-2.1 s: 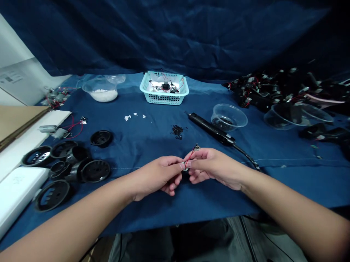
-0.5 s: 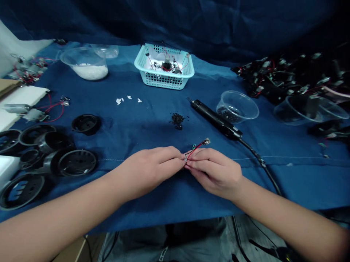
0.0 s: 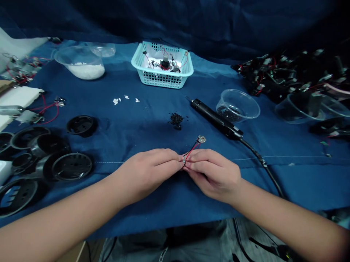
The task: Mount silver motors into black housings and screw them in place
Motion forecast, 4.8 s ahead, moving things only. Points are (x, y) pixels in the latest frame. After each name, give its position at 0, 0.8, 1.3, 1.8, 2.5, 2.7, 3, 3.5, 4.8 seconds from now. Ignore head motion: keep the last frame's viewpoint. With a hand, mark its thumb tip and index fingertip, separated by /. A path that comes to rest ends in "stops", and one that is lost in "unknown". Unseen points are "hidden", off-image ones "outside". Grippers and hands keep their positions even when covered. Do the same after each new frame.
silver motor with red wires: (183, 162) (182, 157) (165, 137) (173, 141) (213, 121) (204, 120) (188, 133) (179, 145) (175, 154)
round black housing: (81, 125) (81, 125) (81, 125) (81, 125) (84, 124) (90, 101) (155, 130) (150, 142) (164, 149)
left hand: (176, 172)/(184, 170) (182, 162)/(183, 159) (167, 138)/(160, 132) (165, 141)/(174, 135) (94, 131)/(81, 119) (115, 111)/(100, 106) (147, 100)/(163, 130) (133, 105)/(163, 140) (168, 144)/(170, 147)
right hand: (189, 170)/(189, 174) (187, 163)/(184, 159) (172, 155)/(165, 137) (177, 147)/(176, 136) (221, 114)/(219, 112) (208, 123)/(203, 117) (186, 143)/(184, 129) (180, 153)/(176, 140) (173, 161)/(173, 154)

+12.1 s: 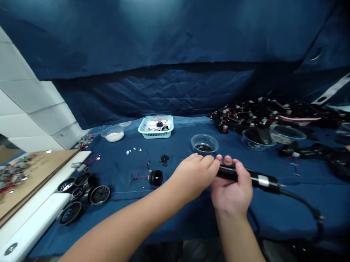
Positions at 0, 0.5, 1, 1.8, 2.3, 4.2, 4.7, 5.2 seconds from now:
black electric screwdriver: (238, 174) (230, 144) (213, 150) (208, 152) (211, 154) hidden hidden (183, 168)
left hand: (213, 173)/(216, 166) (157, 160)/(158, 161) (157, 162)/(158, 164) (162, 160)/(163, 160) (165, 165)/(165, 163) (160, 190)/(164, 174) (166, 187)/(164, 175) (166, 189)/(164, 179)
right hand: (236, 162)/(234, 162) (231, 133)/(230, 136) (213, 141)/(213, 144) (216, 141)/(214, 144) (220, 142)/(219, 146) unknown

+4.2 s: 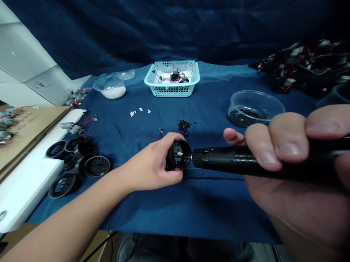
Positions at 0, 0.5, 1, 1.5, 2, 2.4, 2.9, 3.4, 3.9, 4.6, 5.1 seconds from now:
round black housing: (180, 155) (180, 155) (181, 156) (184, 157) (193, 163) (193, 163) (193, 163) (193, 163) (193, 163) (185, 155) (190, 156)
tiny black screw: hidden hidden hidden hidden hidden hidden (184, 124) (200, 137) (201, 139) (205, 149) (201, 154)
left hand: (179, 170)/(185, 147) (190, 168)/(187, 150) (189, 170)/(185, 155) (188, 171)/(181, 148) (176, 130)/(177, 130) (176, 129)/(175, 131) (185, 119)/(181, 125) (201, 135)/(193, 136) (201, 140)/(196, 137) (191, 168)/(186, 148) (198, 168)/(190, 147)

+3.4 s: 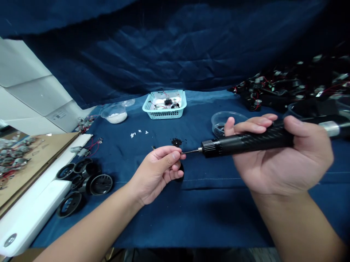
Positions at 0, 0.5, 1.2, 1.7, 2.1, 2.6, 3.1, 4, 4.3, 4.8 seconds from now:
silver motor with red wires: hidden hidden hidden hidden hidden hidden hidden (155, 159) (160, 160) (171, 171)
round black housing: (179, 172) (179, 172) (178, 169) (180, 169) (180, 170) (180, 170) (178, 168) (144, 149) (153, 152) (166, 160)
black electric screwdriver: (268, 138) (267, 139) (262, 150) (245, 158) (239, 160) (233, 162) (233, 164) (220, 156) (216, 160) (137, 163)
tiny black screw: (183, 153) (185, 154) (184, 162) (179, 165) hidden hidden hidden hidden hidden hidden
left hand: (182, 152)/(179, 152) (183, 155)/(182, 153) (184, 181)/(178, 163) (188, 180)/(180, 162) (189, 180)/(181, 162) (187, 179)/(181, 162) (187, 178)/(180, 162) (146, 142)/(161, 144) (154, 136)/(167, 158) (165, 141)/(180, 169)
right hand: (295, 116)/(282, 122) (290, 117)/(283, 123) (275, 133)/(268, 130) (261, 143)/(260, 139) (252, 146)/(257, 142) (249, 148)/(253, 152) (269, 152)/(244, 142) (239, 151)/(246, 154) (239, 167)/(228, 158) (177, 174)/(162, 167)

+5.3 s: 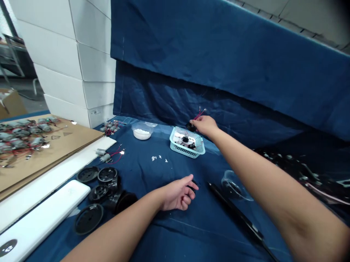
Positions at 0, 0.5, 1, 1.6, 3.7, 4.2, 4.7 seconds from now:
left hand: (193, 173)/(196, 189) (195, 176)/(196, 188) (198, 182)/(196, 190) (199, 182)/(197, 189) outside unknown
right hand: (190, 121)/(195, 125) (176, 137)/(179, 138) (185, 135)/(187, 133) (183, 142)/(185, 142) unknown

